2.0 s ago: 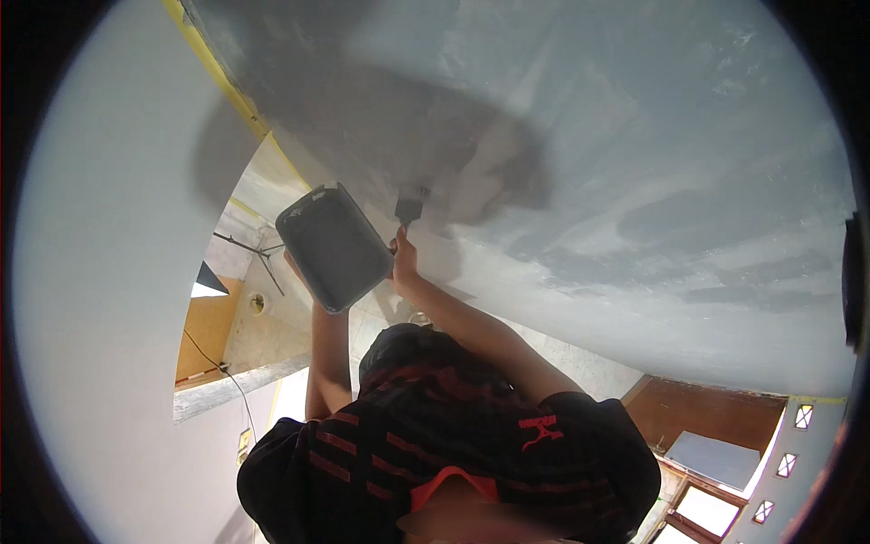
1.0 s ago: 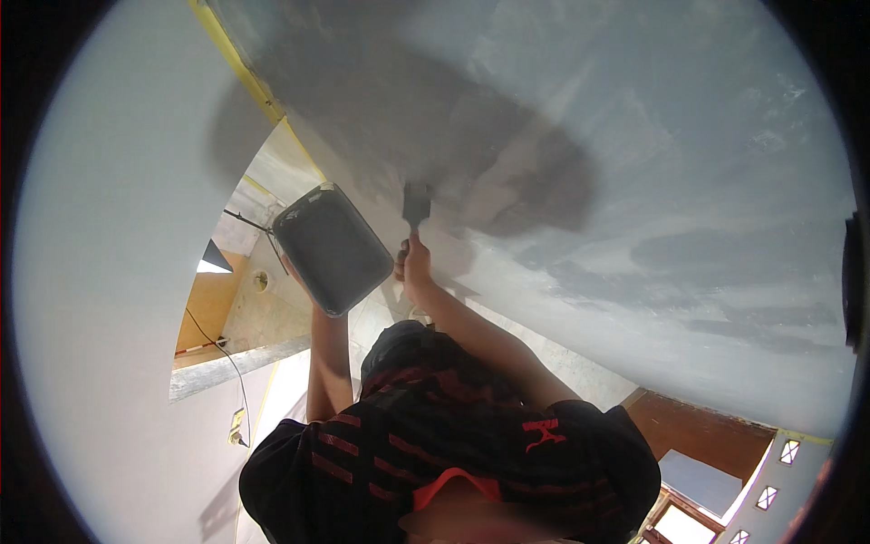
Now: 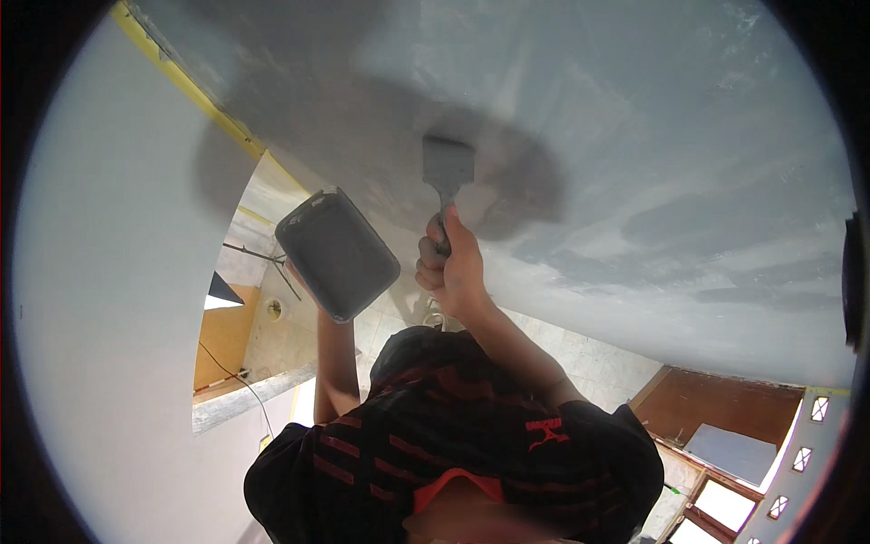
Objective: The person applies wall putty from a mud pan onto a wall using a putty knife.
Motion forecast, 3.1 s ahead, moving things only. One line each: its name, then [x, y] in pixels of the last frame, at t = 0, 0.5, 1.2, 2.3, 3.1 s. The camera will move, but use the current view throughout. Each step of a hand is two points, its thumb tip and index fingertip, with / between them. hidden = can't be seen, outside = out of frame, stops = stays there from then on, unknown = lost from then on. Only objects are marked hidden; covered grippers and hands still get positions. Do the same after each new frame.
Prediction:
gray rectangular plastic tub: [337, 254] [334, 256] [361, 251] [532, 301] [573, 308]
gray-coated flat paintbrush: [447, 186] [440, 162] [443, 262] [567, 311] [655, 343]
left hand: [294, 251]/[315, 227] [292, 251]/[313, 227] [337, 240]/[362, 226] [520, 251]/[560, 273] [565, 254]/[602, 277]
right hand: [455, 206]/[438, 240] [450, 189]/[429, 221] [448, 267]/[444, 288] [582, 326]/[594, 325] [667, 357]/[680, 367]

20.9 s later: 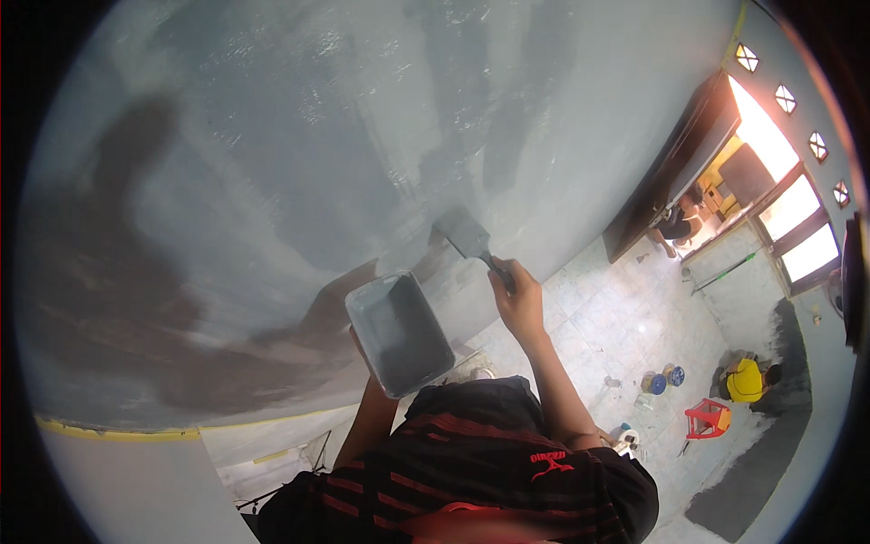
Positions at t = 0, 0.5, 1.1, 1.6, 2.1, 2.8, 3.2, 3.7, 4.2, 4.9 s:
gray rectangular plastic tub: hidden hidden [418, 340] [437, 342] [436, 346] [432, 345] [431, 347] [415, 356] [403, 356] [405, 349]
gray-coated flat paintbrush: [478, 249] [460, 244] [468, 303] [461, 327] [490, 312] [496, 316] [492, 309] [505, 296] [496, 301] [475, 290]
right hand: [494, 273]/[497, 261] [479, 273]/[484, 261] [505, 306]/[500, 291] [489, 314]/[489, 310] [520, 305]/[520, 296] [527, 305]/[529, 301] [516, 297]/[519, 303] [521, 301]/[523, 309] [507, 312]/[503, 317] [487, 301]/[484, 307]

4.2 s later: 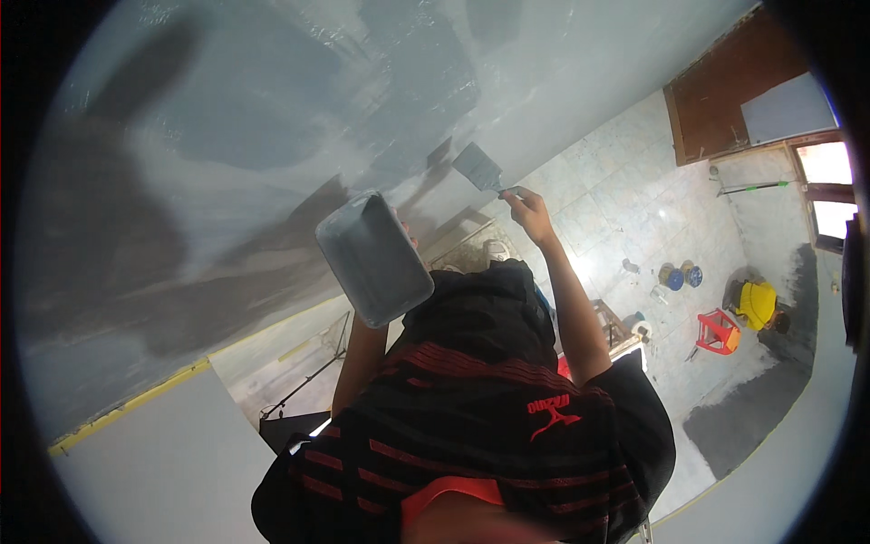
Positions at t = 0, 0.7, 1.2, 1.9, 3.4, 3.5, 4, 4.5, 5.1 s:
gray rectangular plastic tub: [374, 258] [374, 251] [381, 249] [389, 238] hidden [372, 243] stops
gray-coated flat paintbrush: [491, 181] [466, 167] [462, 162] [458, 156] [430, 163] [448, 174] [443, 188] [443, 180] [456, 199]
left hand: [353, 241]/[389, 212] [355, 235]/[394, 206] [364, 232]/[407, 210] [377, 211]/[429, 208] unknown
right hand: [504, 194]/[500, 199] [480, 180]/[478, 187] [468, 171]/[468, 181] [469, 167]/[470, 178] [445, 181]/[449, 194] [452, 189]/[456, 199] [450, 199]/[454, 210] [450, 190]/[451, 202] [458, 205]/[461, 215]

